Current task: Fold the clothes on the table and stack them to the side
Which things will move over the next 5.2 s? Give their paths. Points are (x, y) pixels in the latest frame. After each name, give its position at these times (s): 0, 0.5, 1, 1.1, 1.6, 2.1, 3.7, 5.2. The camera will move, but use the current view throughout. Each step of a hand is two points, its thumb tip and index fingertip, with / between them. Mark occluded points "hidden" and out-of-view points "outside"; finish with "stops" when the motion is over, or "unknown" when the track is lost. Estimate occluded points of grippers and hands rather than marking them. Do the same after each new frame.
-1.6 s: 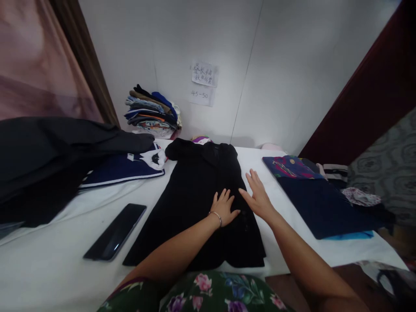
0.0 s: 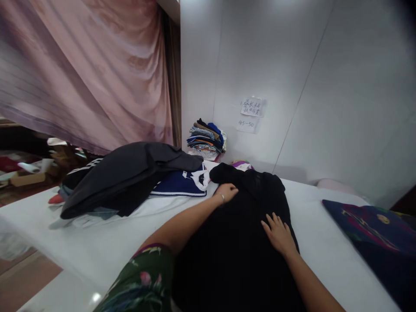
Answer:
black long-sleeved coat: (240, 230) (243, 220) (242, 219) (241, 218) (246, 236) (248, 248) (265, 250) (265, 252)
left hand: (237, 191)/(237, 191) (227, 163)/(222, 161) (219, 160)/(215, 159) (223, 157)/(221, 157) (254, 231)/(253, 227) (200, 255)/(201, 242) outside/(266, 300) (253, 232)/(253, 226)
right hand: (263, 224)/(265, 217) (263, 225)/(267, 216) (263, 225)/(267, 216) (263, 225)/(267, 216) (264, 222)/(267, 218) (278, 236)/(273, 228) (380, 152)/(384, 154) (245, 286)/(234, 268)

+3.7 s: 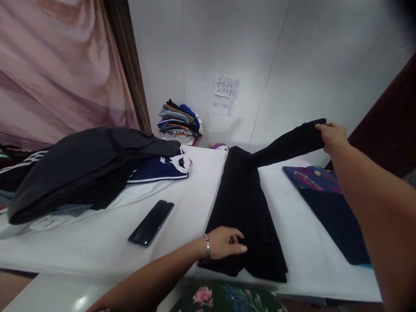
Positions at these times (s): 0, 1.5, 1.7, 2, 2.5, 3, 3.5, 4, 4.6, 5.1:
black long-sleeved coat: (242, 208) (240, 209) (242, 210) (242, 208) (241, 202) (241, 205) (241, 208) (241, 205) (239, 205) (227, 211)
left hand: (243, 246)/(243, 237) (232, 197)/(231, 194) (231, 201)/(231, 195) (232, 203)/(231, 195) (232, 206)/(227, 192) (231, 206)/(227, 191) (233, 205)/(228, 191) (233, 217)/(226, 196) (226, 218)/(216, 206) (210, 216)/(208, 205)
right hand: (314, 123)/(317, 125) (228, 231)/(219, 223) (227, 189)/(221, 180) (216, 161)/(218, 148) (229, 167)/(235, 164) (231, 169)/(235, 165) (233, 186)/(235, 180) (241, 246)/(239, 226) (275, 231)/(278, 218) (253, 243)/(248, 228)

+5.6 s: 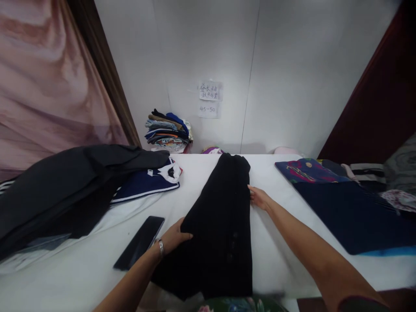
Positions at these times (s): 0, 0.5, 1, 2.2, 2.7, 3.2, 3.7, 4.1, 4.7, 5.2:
black long-sleeved coat: (218, 218) (221, 219) (225, 220) (248, 225) (257, 223) (276, 222) (270, 224) (270, 222) (271, 221) (260, 221)
left hand: (193, 236)/(195, 220) (190, 234)/(196, 217) (185, 207)/(193, 206) (213, 206)/(219, 195) (191, 231)/(190, 230) (189, 246)/(184, 234) (185, 230)/(182, 231) (185, 222)/(182, 223) (185, 218)/(183, 221) (182, 211)/(181, 215)

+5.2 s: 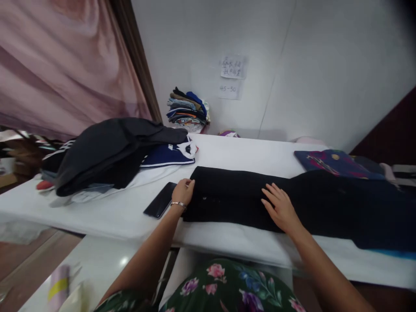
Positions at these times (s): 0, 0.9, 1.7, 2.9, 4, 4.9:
black long-sleeved coat: (266, 201) (256, 198) (254, 197) (256, 199) (262, 200) (240, 190)
left hand: (195, 181)/(194, 184) (206, 177)/(201, 182) (221, 174)/(217, 165) (216, 177)/(214, 173) (208, 172)/(200, 157) (203, 168)/(199, 160)
right hand: (263, 201)/(260, 190) (296, 170)/(297, 163) (312, 189)/(315, 182) (297, 186)/(296, 182) (296, 183)/(295, 180) (290, 191)/(288, 181)

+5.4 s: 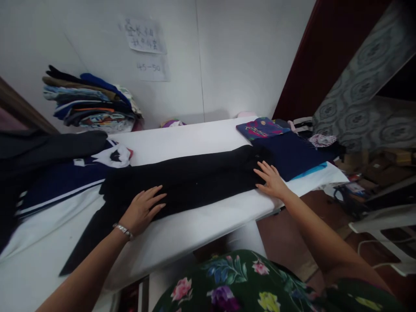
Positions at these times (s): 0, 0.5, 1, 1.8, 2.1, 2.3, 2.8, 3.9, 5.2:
left hand: (163, 204)/(166, 195) (153, 208)/(166, 195) (148, 211)/(165, 190) (141, 215)/(159, 196) stops
right hand: (257, 183)/(253, 170) (259, 185)/(255, 178) (255, 181)/(249, 179) (266, 152)/(265, 153) (270, 153)/(270, 159) (270, 148)/(268, 151) (263, 152)/(263, 149) (263, 143)/(261, 143) (272, 162)/(269, 159)

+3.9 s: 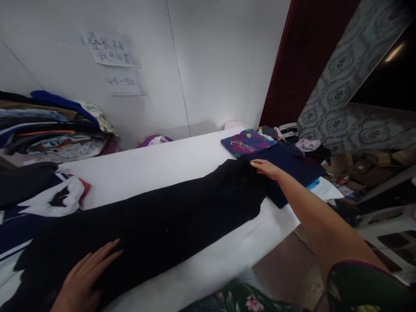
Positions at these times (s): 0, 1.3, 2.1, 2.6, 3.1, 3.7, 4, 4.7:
black long-sleeved coat: (162, 225) (163, 225) (164, 225) (152, 231) stops
left hand: (92, 290)/(121, 252) (93, 287)/(121, 252) (94, 287)/(123, 252) (97, 290)/(128, 252) (104, 283)/(131, 250) (110, 278)/(133, 248) (109, 279)/(131, 249) (97, 289)/(124, 256)
right hand: (250, 164)/(248, 163) (262, 185)/(258, 181) (241, 172)/(241, 165) (221, 181)/(223, 174) (221, 181)/(223, 173) (212, 209)/(215, 197) (222, 209)/(220, 197) (248, 222)/(239, 210)

